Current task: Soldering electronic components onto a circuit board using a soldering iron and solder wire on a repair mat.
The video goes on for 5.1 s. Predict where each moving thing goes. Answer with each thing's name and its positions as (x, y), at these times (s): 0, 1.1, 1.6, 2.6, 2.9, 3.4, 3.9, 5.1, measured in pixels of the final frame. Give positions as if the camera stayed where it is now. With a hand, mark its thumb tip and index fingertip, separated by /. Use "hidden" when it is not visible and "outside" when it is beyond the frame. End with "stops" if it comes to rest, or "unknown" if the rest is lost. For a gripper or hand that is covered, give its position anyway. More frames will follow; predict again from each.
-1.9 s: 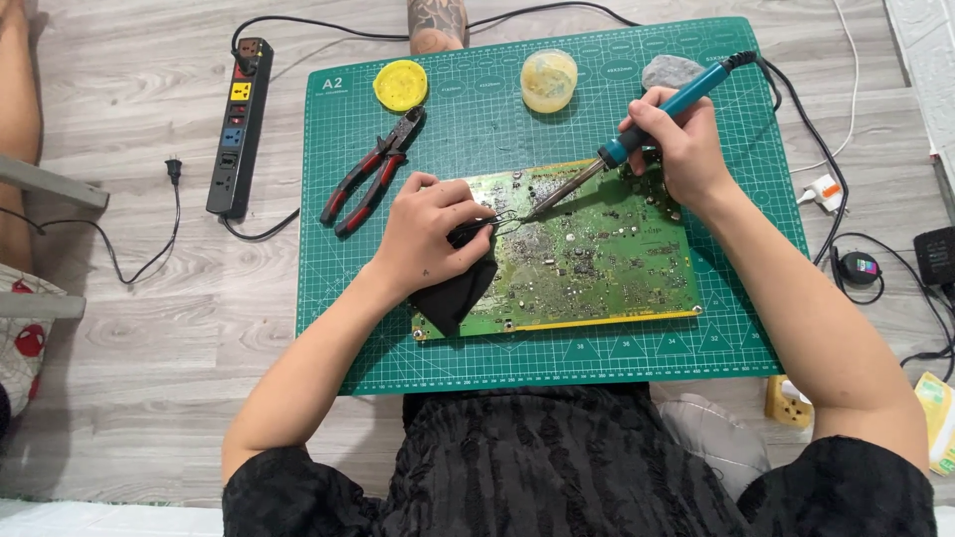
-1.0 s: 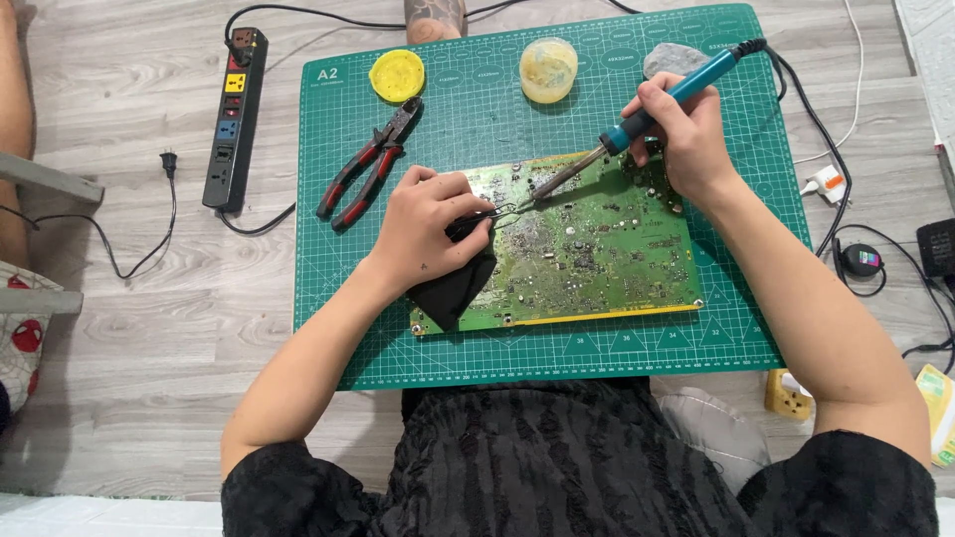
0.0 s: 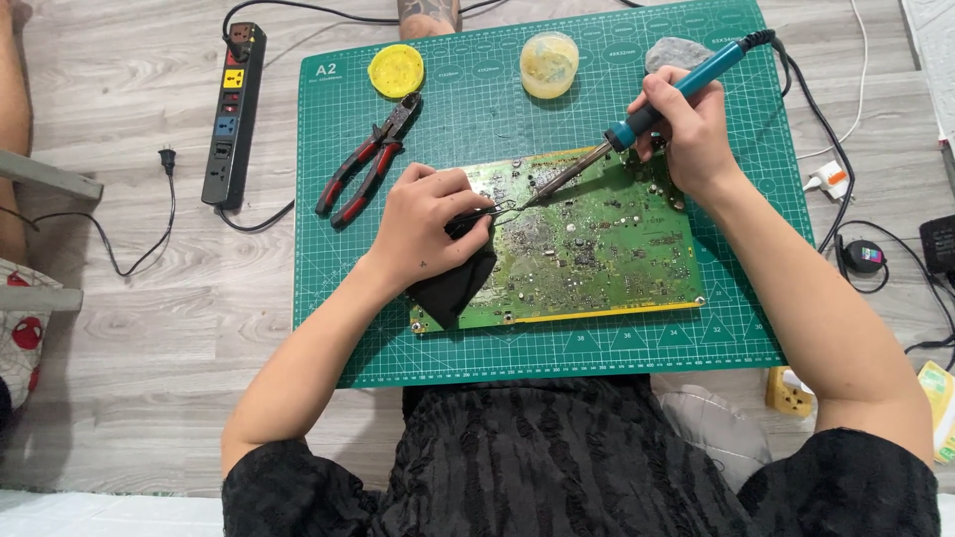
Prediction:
right hand: (649, 82)/(645, 107) (641, 88)/(641, 114) (643, 88)/(644, 113) (629, 103)/(632, 123) (642, 87)/(643, 111) stops

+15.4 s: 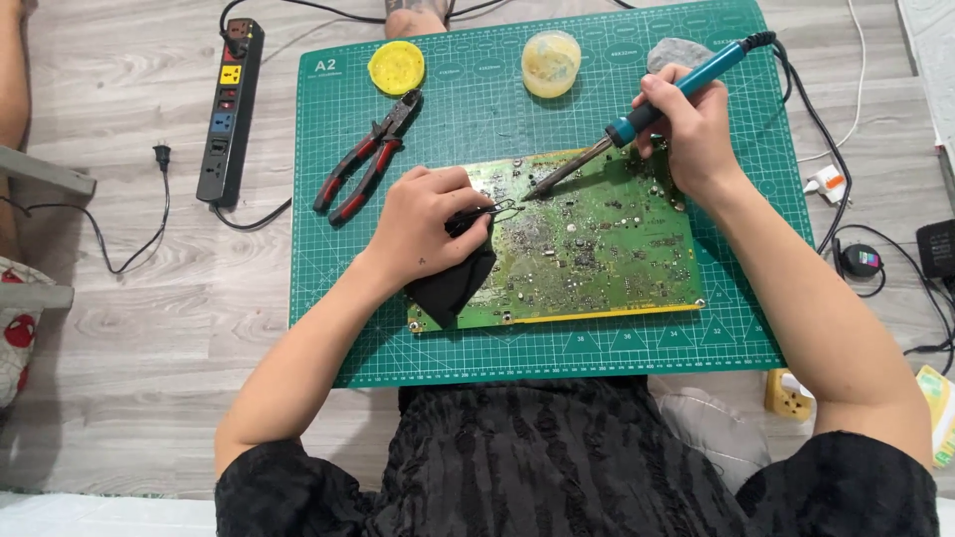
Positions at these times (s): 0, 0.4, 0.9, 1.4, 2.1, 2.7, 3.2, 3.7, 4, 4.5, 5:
right hand: (648, 80)/(651, 102) (653, 78)/(659, 100) (656, 62)/(657, 101) (653, 68)/(653, 104) (657, 65)/(655, 101) (660, 63)/(655, 99) (657, 63)/(655, 98) (656, 62)/(654, 99) (656, 64)/(653, 102) (655, 66)/(652, 105) (653, 76)/(656, 100)

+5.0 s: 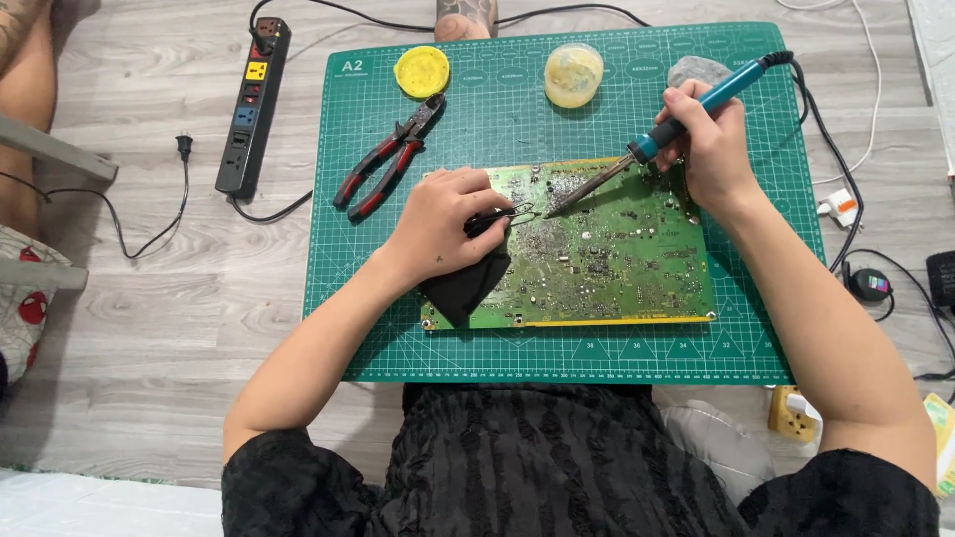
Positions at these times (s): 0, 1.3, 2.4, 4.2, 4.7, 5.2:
teal-handled soldering iron: (661, 136) (667, 132) (670, 131) (802, 107) (795, 106) (791, 109)
thin solder wire: (513, 212) (517, 207) (515, 208) (479, 208) stops
right hand: (671, 93)/(673, 117) (678, 79)/(671, 114) (683, 76)/(673, 113) (855, 144)/(820, 126) (857, 143)/(803, 128) (841, 145)/(791, 135)

